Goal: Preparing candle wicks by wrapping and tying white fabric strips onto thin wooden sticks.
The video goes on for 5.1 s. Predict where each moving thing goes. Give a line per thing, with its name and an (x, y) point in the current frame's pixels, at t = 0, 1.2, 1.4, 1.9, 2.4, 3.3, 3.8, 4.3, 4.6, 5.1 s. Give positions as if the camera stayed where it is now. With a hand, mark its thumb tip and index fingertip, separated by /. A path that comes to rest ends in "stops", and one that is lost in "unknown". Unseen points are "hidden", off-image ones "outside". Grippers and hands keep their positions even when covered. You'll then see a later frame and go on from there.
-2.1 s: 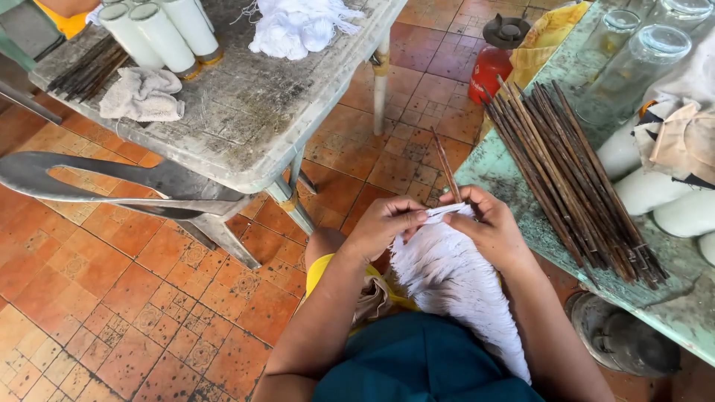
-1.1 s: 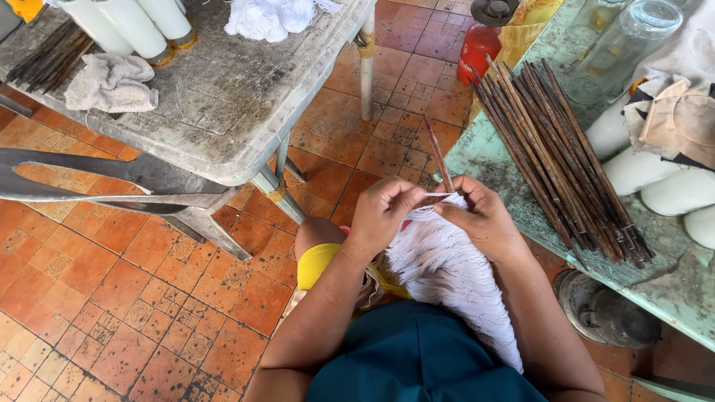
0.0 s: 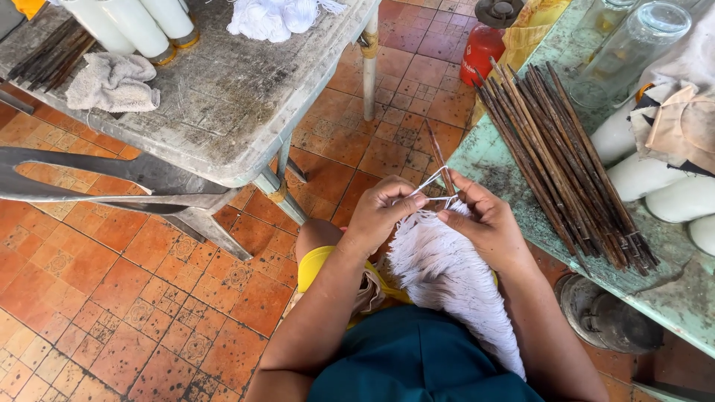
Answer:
bundle of white wick strings: (449, 268) (455, 271) (451, 278) (426, 279) (434, 274) (448, 270) stops
thin wooden stick: (445, 170) (455, 171) (440, 183) (414, 196) (429, 178) (445, 170) stops
left hand: (424, 199)/(421, 200) (340, 207)/(344, 200) (338, 204)/(341, 201) (402, 189)/(398, 209) (401, 195)/(412, 196) (428, 202)/(429, 210) (424, 198)/(422, 204) (440, 224)/(433, 216) (428, 193)/(423, 198) (429, 202)/(422, 203)
right hand: (440, 216)/(451, 168) (452, 217)/(463, 167) (434, 225)/(444, 173) (411, 237)/(415, 190) (430, 226)/(434, 177) (447, 217)/(454, 173) (446, 217)/(452, 173) (444, 219)/(450, 174) (438, 223)/(446, 175) (441, 225)/(446, 175)

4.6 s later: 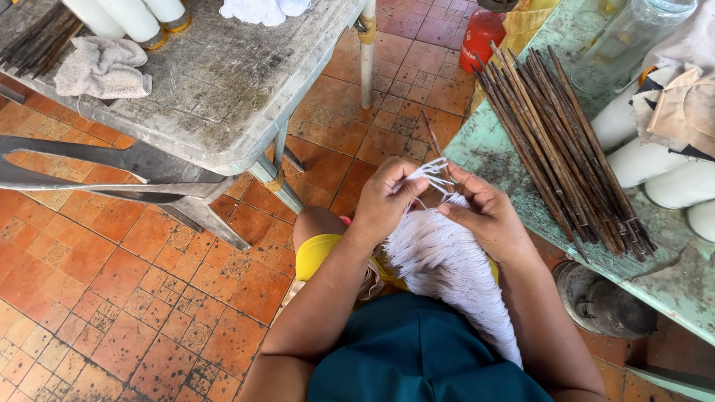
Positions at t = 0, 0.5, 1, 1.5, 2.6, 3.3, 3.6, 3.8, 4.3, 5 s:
left hand: (427, 179)/(421, 185) (428, 189)/(421, 189) (421, 176)/(418, 188) (435, 226)/(428, 212) (445, 222)/(438, 210) (425, 178)/(429, 187) (434, 198)/(429, 201) (444, 216)/(434, 208) (428, 185)/(424, 195) (429, 187)/(424, 197)
right hand: (437, 210)/(445, 161) (440, 211)/(445, 161) (439, 213)/(435, 179) (442, 216)/(440, 180) stops

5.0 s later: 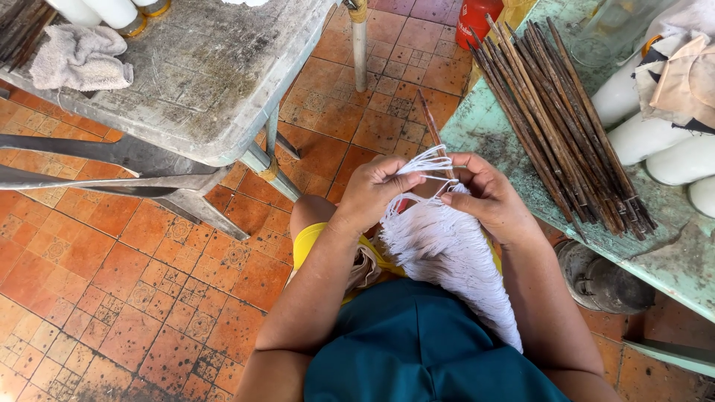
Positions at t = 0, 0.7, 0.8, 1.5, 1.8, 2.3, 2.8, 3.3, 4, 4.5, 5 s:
left hand: (423, 173)/(418, 184) (437, 198)/(426, 199) (438, 198)/(425, 200) (435, 198)/(421, 203) (433, 199)/(421, 203) (435, 200)/(422, 204) (435, 199)/(417, 205) (438, 200)/(416, 208) (434, 201)/(429, 199) stops

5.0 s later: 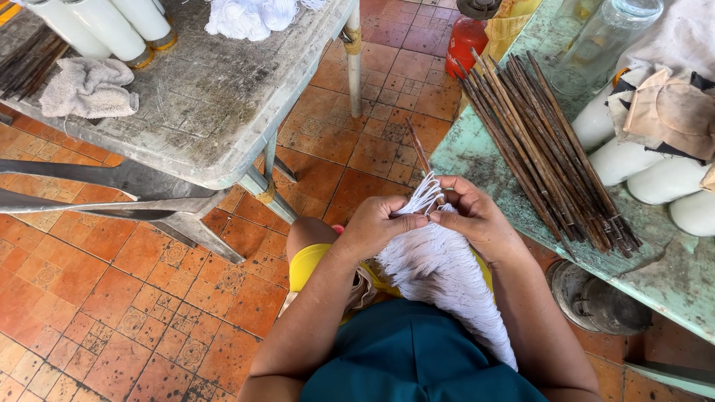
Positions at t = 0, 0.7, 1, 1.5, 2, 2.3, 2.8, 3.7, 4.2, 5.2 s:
thin wooden stick: (427, 169) (427, 170) (426, 170) (424, 172) (422, 174) (431, 174) (411, 175) (411, 169) (424, 172) (436, 173)
left hand: (427, 220)/(418, 222) (428, 221)/(421, 221) (429, 221)/(419, 225) (429, 222)/(414, 228) (409, 192)/(404, 201) (380, 211)/(378, 220) (358, 193)/(363, 181) (409, 193)/(404, 205) (410, 201)/(411, 214) (415, 201)/(415, 206)
right hand: (426, 220)/(424, 182) (425, 221)/(424, 185) (425, 222)/(424, 184) (424, 222)/(422, 185) (422, 225)/(419, 185) (434, 223)/(435, 171) (428, 210)/(419, 168) (424, 202)/(414, 165) (421, 197)/(416, 198) (426, 198)/(427, 204)

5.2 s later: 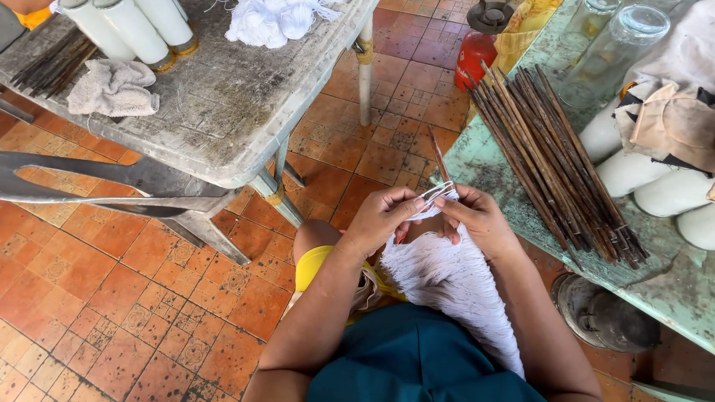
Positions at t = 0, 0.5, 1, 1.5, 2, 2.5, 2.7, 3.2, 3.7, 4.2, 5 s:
right hand: (434, 201)/(434, 206) (435, 207)/(434, 203) (435, 211)/(431, 204) (435, 211)/(432, 206) (434, 210)/(431, 206) (431, 212)/(430, 210) stops

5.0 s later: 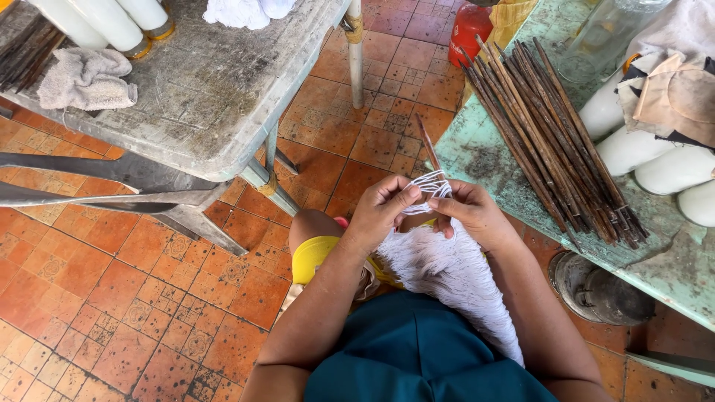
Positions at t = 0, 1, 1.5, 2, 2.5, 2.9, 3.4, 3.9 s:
bundle of white wick strings: (446, 269) (446, 269) (459, 265) (427, 282) (445, 272) (450, 264) (429, 280) (440, 272)
thin wooden stick: (437, 166) (431, 167) (463, 153) (388, 183) (429, 165) (454, 153) (393, 187) (429, 169)
left hand: (417, 186)/(416, 196) (411, 192)/(407, 202) (340, 195)/(337, 195) (367, 166)/(395, 152) (407, 194)/(407, 207) (359, 206)/(358, 206) (381, 165)/(413, 143) (420, 193)/(424, 201)
right hand: (430, 205)/(428, 201) (427, 198)/(422, 187) (470, 180)/(461, 154) (396, 227)/(394, 175) (442, 186)/(424, 167) (464, 179)/(459, 143) (405, 234)/(390, 198) (436, 197)/(422, 197)

